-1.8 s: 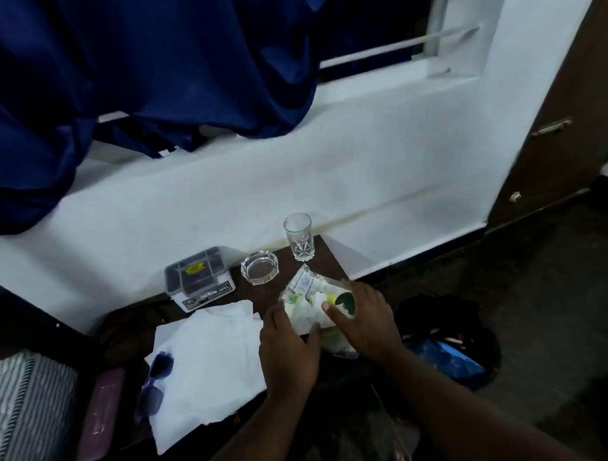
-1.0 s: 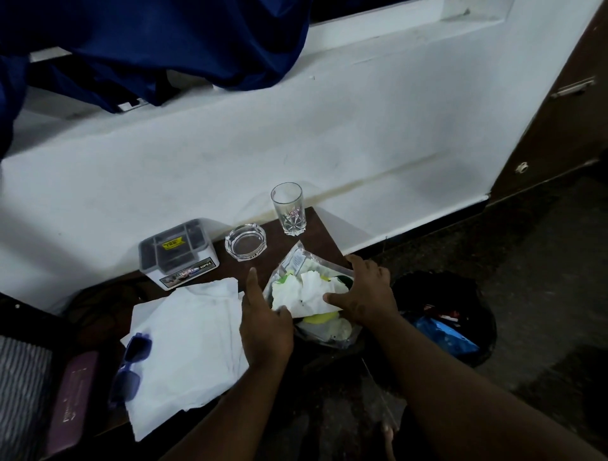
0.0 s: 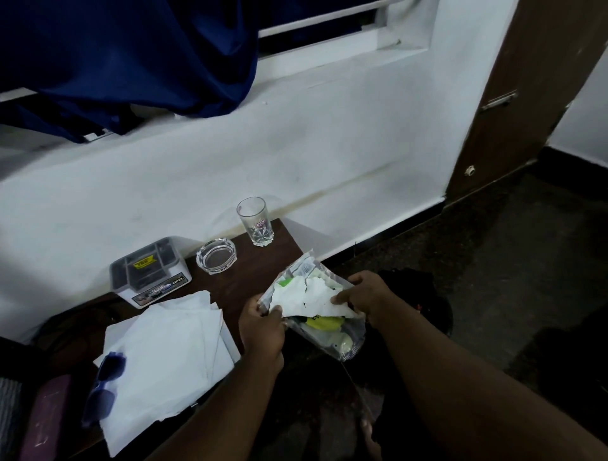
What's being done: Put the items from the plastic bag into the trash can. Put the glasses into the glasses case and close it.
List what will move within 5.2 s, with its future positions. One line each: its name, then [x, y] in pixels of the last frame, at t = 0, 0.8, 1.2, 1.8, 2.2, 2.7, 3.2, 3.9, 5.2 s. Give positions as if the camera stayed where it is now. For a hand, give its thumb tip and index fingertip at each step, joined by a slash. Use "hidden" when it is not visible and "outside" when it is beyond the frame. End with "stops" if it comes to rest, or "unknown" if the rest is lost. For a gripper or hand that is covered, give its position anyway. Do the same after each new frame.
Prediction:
clear plastic bag with tissues and wrappers: [313, 304] [371, 306] [397, 322] [397, 321] [389, 307] stops
left hand: [281, 310]/[276, 294] [340, 290]/[344, 272] [377, 302]/[381, 283] [384, 316]/[363, 286] [385, 314]/[372, 280] [347, 297]/[338, 261] [237, 321]/[233, 272] [118, 368]/[104, 322] [54, 434]/[23, 407]
right hand: [330, 306]/[347, 287] [392, 309]/[404, 299] [419, 328]/[424, 320] [422, 313]/[429, 300] [434, 302]/[430, 287] [357, 284]/[360, 262] [251, 297]/[254, 266] [112, 361]/[105, 327] [26, 443]/[23, 418]

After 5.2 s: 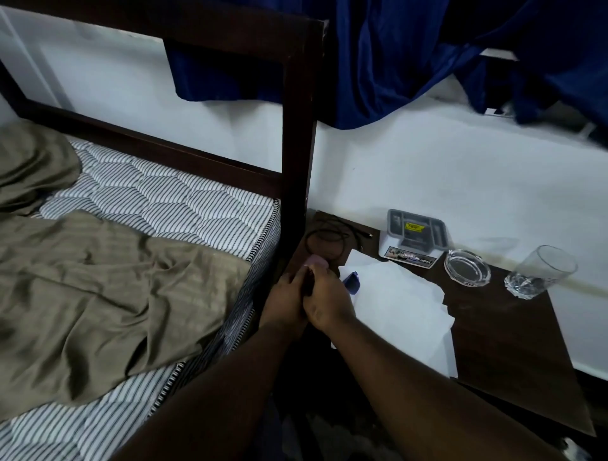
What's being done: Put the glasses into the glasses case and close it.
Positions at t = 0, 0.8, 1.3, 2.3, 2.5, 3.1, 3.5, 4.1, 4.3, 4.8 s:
maroon glasses case: [309, 280] [400, 272] [521, 303] [558, 306] [554, 307] [531, 305] [525, 304] [434, 295] [393, 291] [297, 286]
left hand: [315, 297]/[307, 263] [374, 294]/[397, 254] [537, 334]/[567, 302] [588, 340]/outside [591, 342]/outside [538, 311]/[539, 278] [537, 269]/[542, 289] [414, 244]/[415, 263] [363, 245]/[372, 270] [262, 252]/[267, 284]
right hand: [306, 289]/[307, 270] [414, 293]/[422, 253] [541, 341]/[549, 302] [596, 349]/[594, 295] [592, 353]/[599, 288] [585, 370]/[594, 294] [570, 372]/[601, 294] [467, 358]/[488, 284] [422, 346]/[437, 280] [368, 289]/[368, 273]

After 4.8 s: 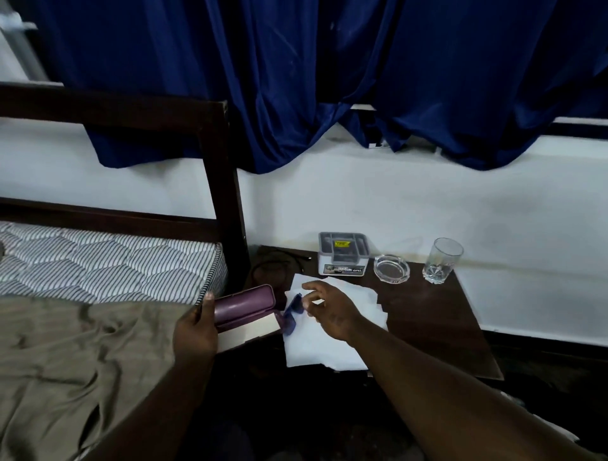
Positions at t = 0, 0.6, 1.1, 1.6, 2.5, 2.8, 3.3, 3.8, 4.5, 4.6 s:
maroon glasses case: [246, 317] [246, 319] [242, 314] [297, 308] [403, 266] [415, 263] [427, 264] [415, 265] [440, 259] [437, 257]
blue sunglasses: [292, 314] [288, 322] [296, 300] [324, 284] [424, 287] [429, 281] [432, 283] [424, 286] [432, 272] [431, 270]
left hand: [206, 294]/[216, 322] [214, 297]/[216, 324] [199, 296]/[214, 311] [255, 279]/[273, 300] [374, 217]/[384, 254] [386, 209]/[394, 247] [397, 205]/[410, 246] [390, 208]/[393, 247] [387, 209]/[402, 233] [389, 210]/[403, 233]
right hand: [306, 305]/[305, 291] [293, 307]/[283, 309] [301, 291]/[300, 293] [329, 283]/[325, 280] [441, 282]/[439, 280] [448, 281]/[447, 277] [454, 277]/[451, 278] [445, 283]/[444, 277] [493, 254]/[465, 262] [490, 253]/[463, 260]

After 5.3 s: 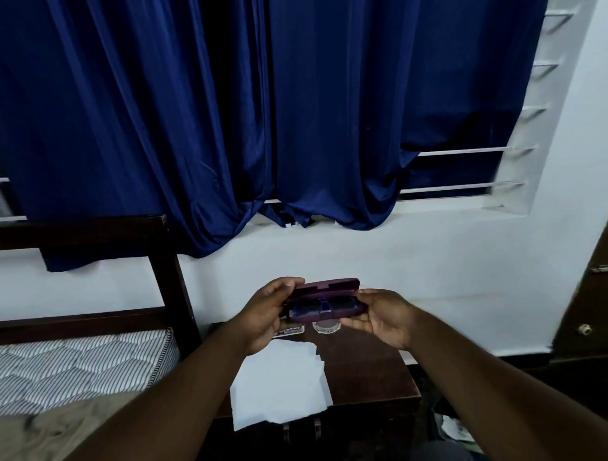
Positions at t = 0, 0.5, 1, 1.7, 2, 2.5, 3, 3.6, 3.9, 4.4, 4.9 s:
maroon glasses case: [323, 300] [329, 300] [326, 300] [317, 295] [315, 295] [286, 299] [222, 321] [192, 371] [197, 385] [199, 390] [202, 390]
left hand: [292, 281]/[304, 283] [303, 291]/[312, 286] [305, 302]/[310, 282] [300, 291]/[293, 285] [299, 292]/[290, 285] [261, 300]/[264, 298] [204, 333]/[208, 328] [182, 394]/[182, 395] [191, 412]/[188, 411] [191, 417]/[189, 415] [199, 357]/[192, 354]
right hand: [355, 295]/[341, 299] [360, 272]/[343, 294] [348, 278]/[340, 293] [338, 283]/[332, 290] [335, 285]/[329, 290] [307, 287]/[304, 290] [243, 299]/[243, 305] [202, 346]/[206, 350] [205, 360]/[211, 363] [206, 367]/[215, 367] [226, 331]/[233, 325]

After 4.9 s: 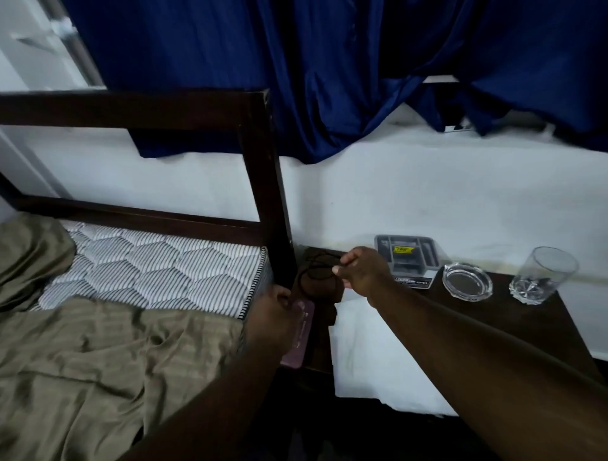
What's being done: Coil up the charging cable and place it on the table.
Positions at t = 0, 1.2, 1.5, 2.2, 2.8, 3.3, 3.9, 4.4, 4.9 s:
black charging cable: [320, 275] [329, 252] [339, 224] [513, 207] hidden hidden hidden hidden hidden
left hand: [301, 303]/[292, 298] [330, 253]/[331, 248] [337, 226]/[342, 222] [497, 189]/[517, 171] unknown
right hand: [333, 272]/[342, 267] [345, 269]/[342, 263] [346, 236]/[346, 233] [499, 214]/[501, 214] unknown

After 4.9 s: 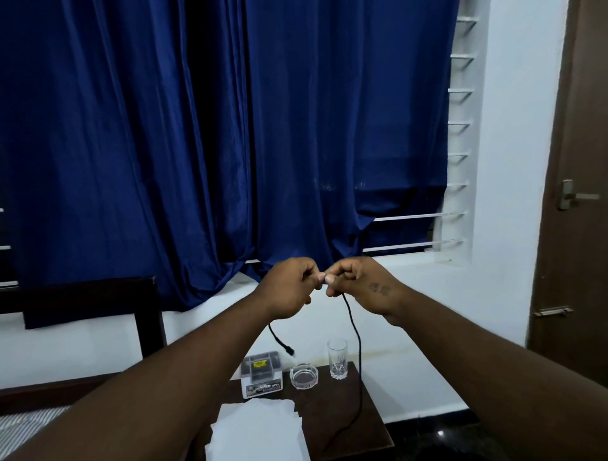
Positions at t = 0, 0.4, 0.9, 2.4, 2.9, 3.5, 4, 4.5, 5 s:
black charging cable: [345, 299] [336, 299] [341, 303] [326, 296] [293, 297] [293, 291] [286, 291] [277, 286] [282, 295]
left hand: [323, 271]/[317, 285] [314, 268]/[307, 283] [309, 269]/[302, 286] [296, 258]/[299, 277] [276, 248]/[289, 252] [283, 281]/[295, 293] [286, 272]/[291, 286] [272, 264]/[283, 268] [279, 284]/[287, 298]
right hand: [328, 280]/[324, 283] [318, 282]/[316, 284] [315, 281]/[314, 287] [312, 270]/[308, 275] [294, 299]/[287, 305] [293, 283]/[299, 291] [302, 269]/[299, 275] [288, 299]/[283, 314] [288, 293]/[290, 304]

